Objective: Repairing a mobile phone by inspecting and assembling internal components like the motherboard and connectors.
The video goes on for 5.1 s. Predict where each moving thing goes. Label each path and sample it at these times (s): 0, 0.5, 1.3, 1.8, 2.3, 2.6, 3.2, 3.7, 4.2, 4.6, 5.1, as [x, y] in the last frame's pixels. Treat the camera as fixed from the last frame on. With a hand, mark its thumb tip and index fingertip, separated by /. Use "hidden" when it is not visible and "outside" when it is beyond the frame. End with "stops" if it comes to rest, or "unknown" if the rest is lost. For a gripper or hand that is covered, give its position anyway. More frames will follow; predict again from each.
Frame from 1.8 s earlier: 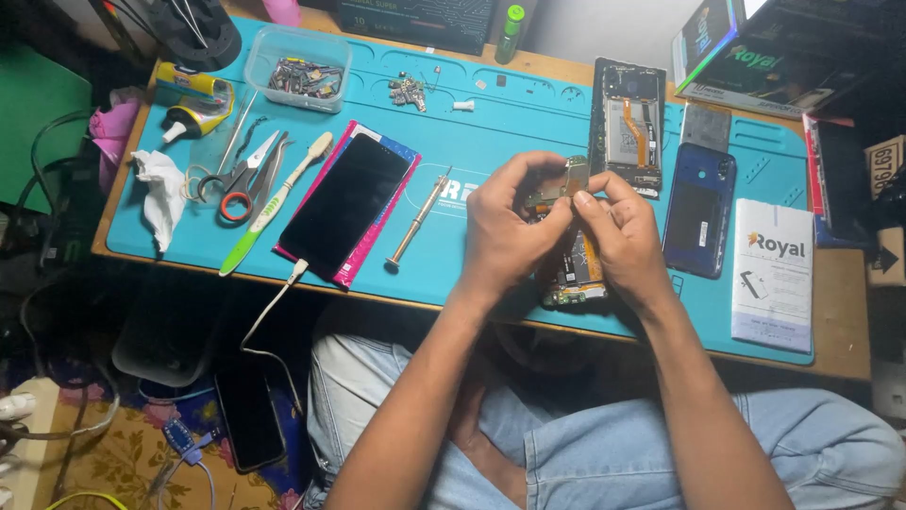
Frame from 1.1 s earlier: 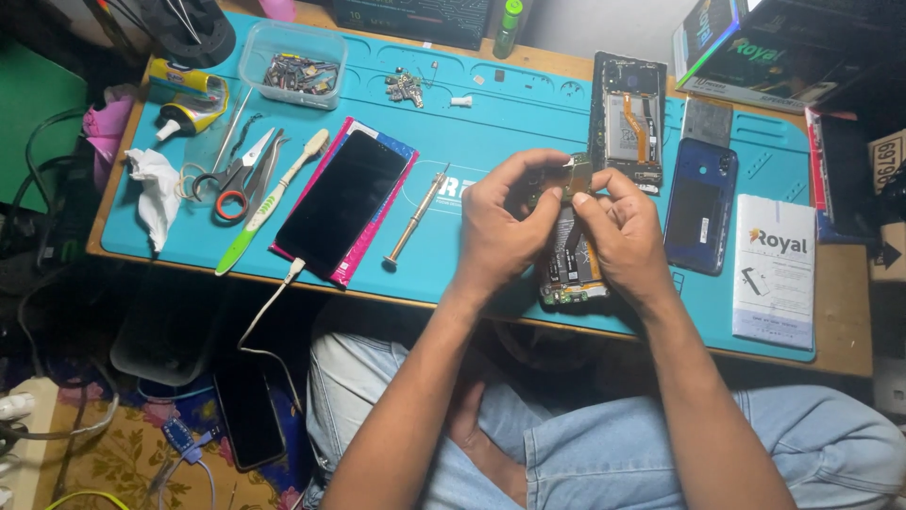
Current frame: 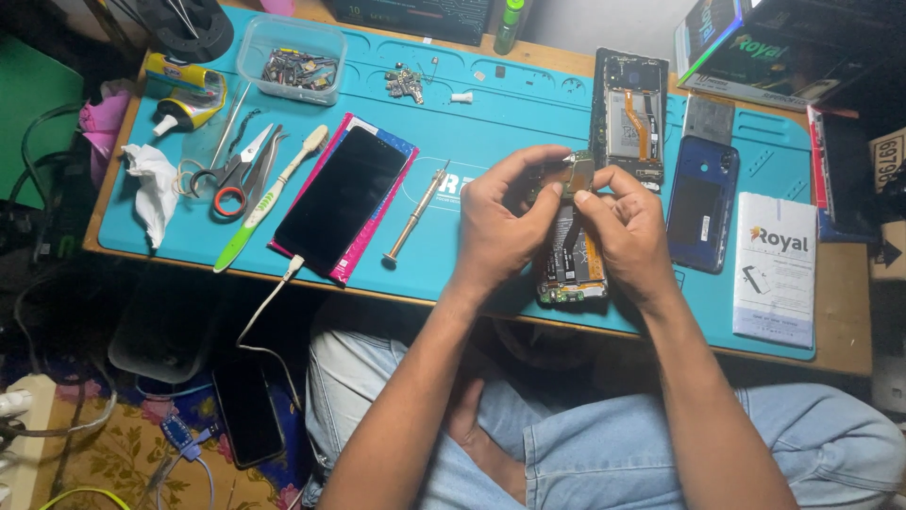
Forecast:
left hand: [552, 191]/[569, 154] [552, 182]/[574, 150] [582, 199]/[576, 204] [564, 184]/[549, 156] [553, 179]/[550, 154] [555, 173]/[554, 151] [556, 173]/[555, 148] [556, 172]/[556, 148] [556, 175]/[560, 154] [549, 172]/[551, 150] [581, 196]/[579, 193]
right hand: [584, 199]/[576, 199] [597, 191]/[574, 189] [597, 189]/[579, 202] [604, 183]/[591, 198] [589, 190]/[571, 182] [588, 197]/[570, 185] [588, 198]/[574, 189] [586, 200]/[578, 193] [587, 197]/[577, 193] [585, 193]/[571, 184] [603, 185]/[581, 191]

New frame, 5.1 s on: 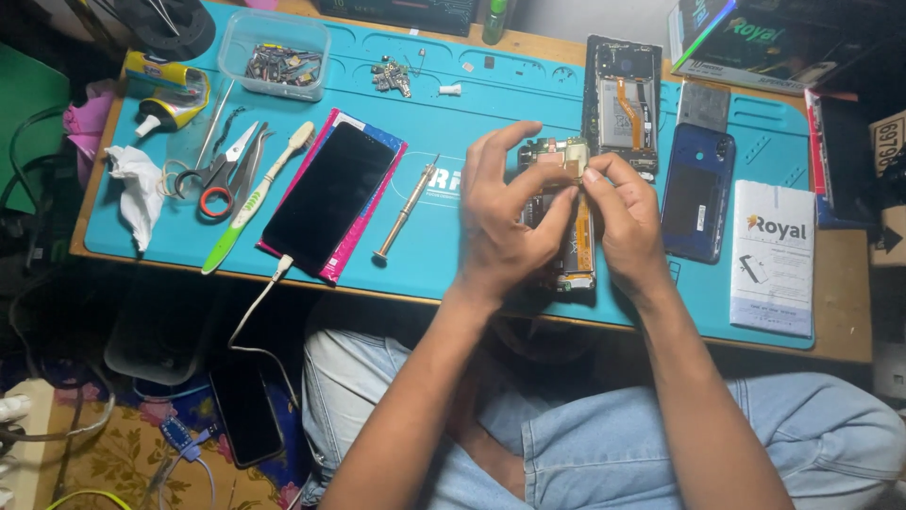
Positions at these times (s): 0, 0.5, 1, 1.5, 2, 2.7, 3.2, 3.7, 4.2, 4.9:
left hand: [569, 187]/[566, 184] [565, 186]/[561, 187] [545, 165]/[529, 129] [539, 165]/[536, 136] [539, 166]/[538, 136] [541, 166]/[540, 137] [542, 166]/[541, 136] [544, 168]/[546, 138] stops
right hand: [592, 175]/[570, 182] [585, 182]/[570, 196] [589, 172]/[574, 184] [572, 183]/[562, 178] stops

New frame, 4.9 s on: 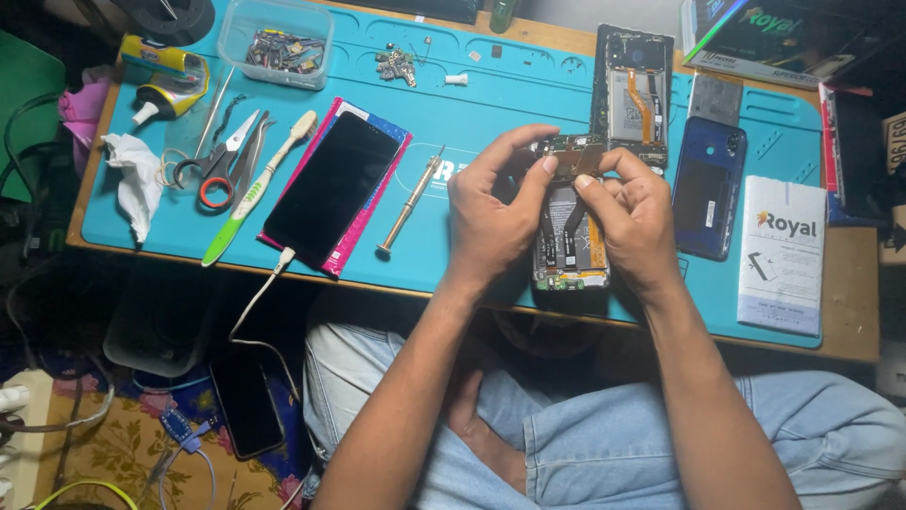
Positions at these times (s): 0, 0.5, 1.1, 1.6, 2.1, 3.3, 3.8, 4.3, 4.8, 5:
left hand: [553, 163]/[560, 131] [551, 160]/[553, 130] [567, 188]/[556, 130] [565, 188]/[566, 142] [567, 188]/[566, 153] [566, 189]/[567, 160] [552, 171]/[554, 149] stops
right hand: [580, 182]/[576, 179] [582, 180]/[574, 175] [593, 189]/[578, 181] [595, 192]/[583, 176] [586, 192]/[579, 180] [586, 189]/[585, 186] [591, 187]/[584, 181] [581, 185]/[578, 185] [590, 195]/[581, 146] [587, 201]/[576, 163]

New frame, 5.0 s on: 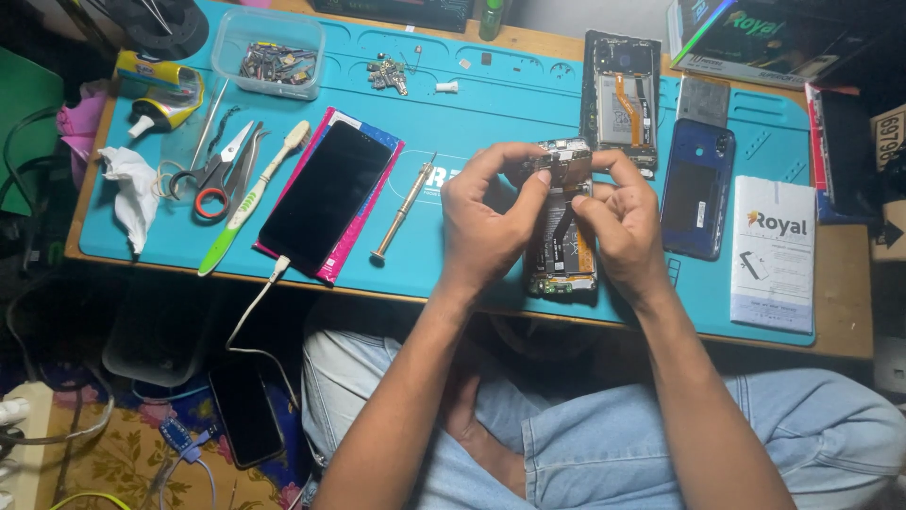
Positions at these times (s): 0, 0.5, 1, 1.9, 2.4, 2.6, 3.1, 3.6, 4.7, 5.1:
left hand: [543, 174]/[546, 156] [544, 175]/[546, 156] [550, 173]/[546, 154] [549, 174]/[546, 152] [553, 169]/[538, 142] [528, 159]/[531, 132] [526, 182]/[534, 139] [525, 185]/[535, 137] [525, 186]/[539, 141] [551, 178]/[541, 142]
right hand: [577, 204]/[565, 167] [566, 203]/[560, 184] [578, 204]/[575, 189] [594, 197]/[586, 147] [592, 193]/[589, 129] [595, 193]/[590, 132] [606, 182]/[601, 139] [598, 175]/[596, 122] [595, 175]/[577, 157] [596, 179]/[579, 163]

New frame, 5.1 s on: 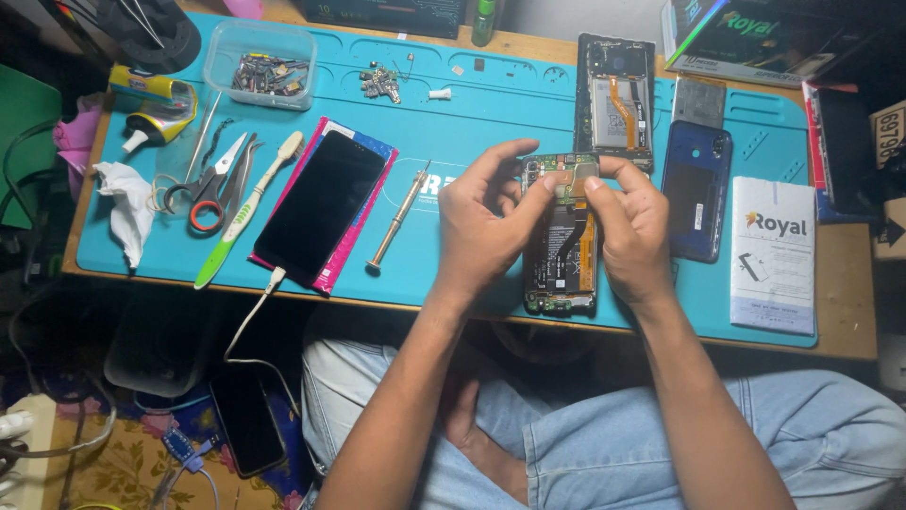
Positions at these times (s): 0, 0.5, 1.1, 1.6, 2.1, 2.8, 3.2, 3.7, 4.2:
left hand: [544, 183]/[533, 147] [555, 185]/[537, 152] [559, 186]/[540, 153] [531, 182]/[541, 156] [535, 178]/[550, 164] [562, 187]/[550, 171] [558, 184]/[546, 167] stops
right hand: [591, 183]/[574, 166] [589, 184]/[571, 166] [585, 186]/[568, 169] [584, 186]/[573, 170] [582, 191]/[571, 173] [587, 193]/[574, 176] [586, 209]/[575, 177] [581, 213]/[571, 178] [600, 215]/[573, 169]

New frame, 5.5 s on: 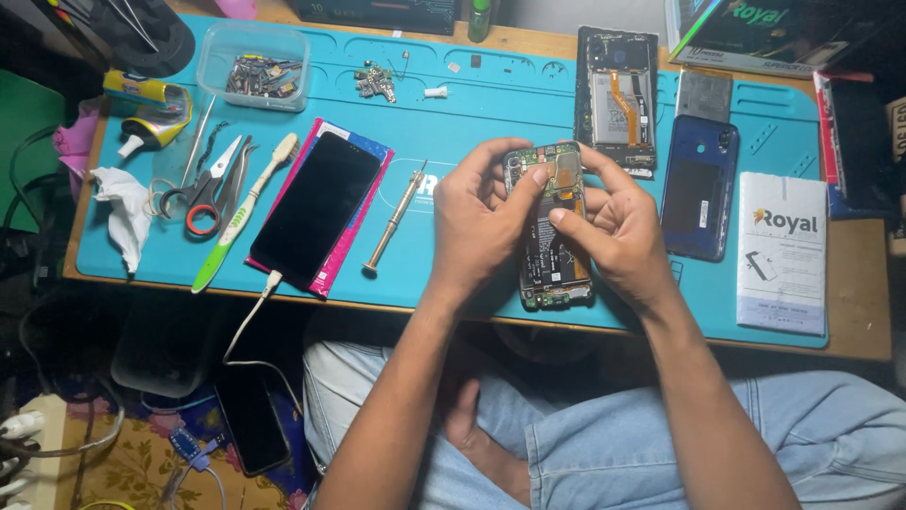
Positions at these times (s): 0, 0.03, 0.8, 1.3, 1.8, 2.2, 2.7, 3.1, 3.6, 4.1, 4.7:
left hand: [540, 174]/[527, 149] [541, 174]/[528, 149] [544, 175]/[531, 149] [545, 177]/[532, 151] [554, 195]/[538, 151] [561, 195]/[541, 148] [553, 196]/[539, 153] [559, 198]/[538, 154] [552, 196]/[539, 153] [549, 194]/[539, 154] [558, 198]/[541, 155]
right hand: [554, 222]/[562, 150] [554, 222]/[562, 150] [567, 211]/[566, 153] [583, 199]/[568, 152] [582, 195]/[572, 156] [583, 195]/[572, 156] [583, 198]/[571, 160] [585, 198]/[574, 160] [580, 194]/[568, 155] [583, 200]/[572, 162] [583, 201]/[571, 162]

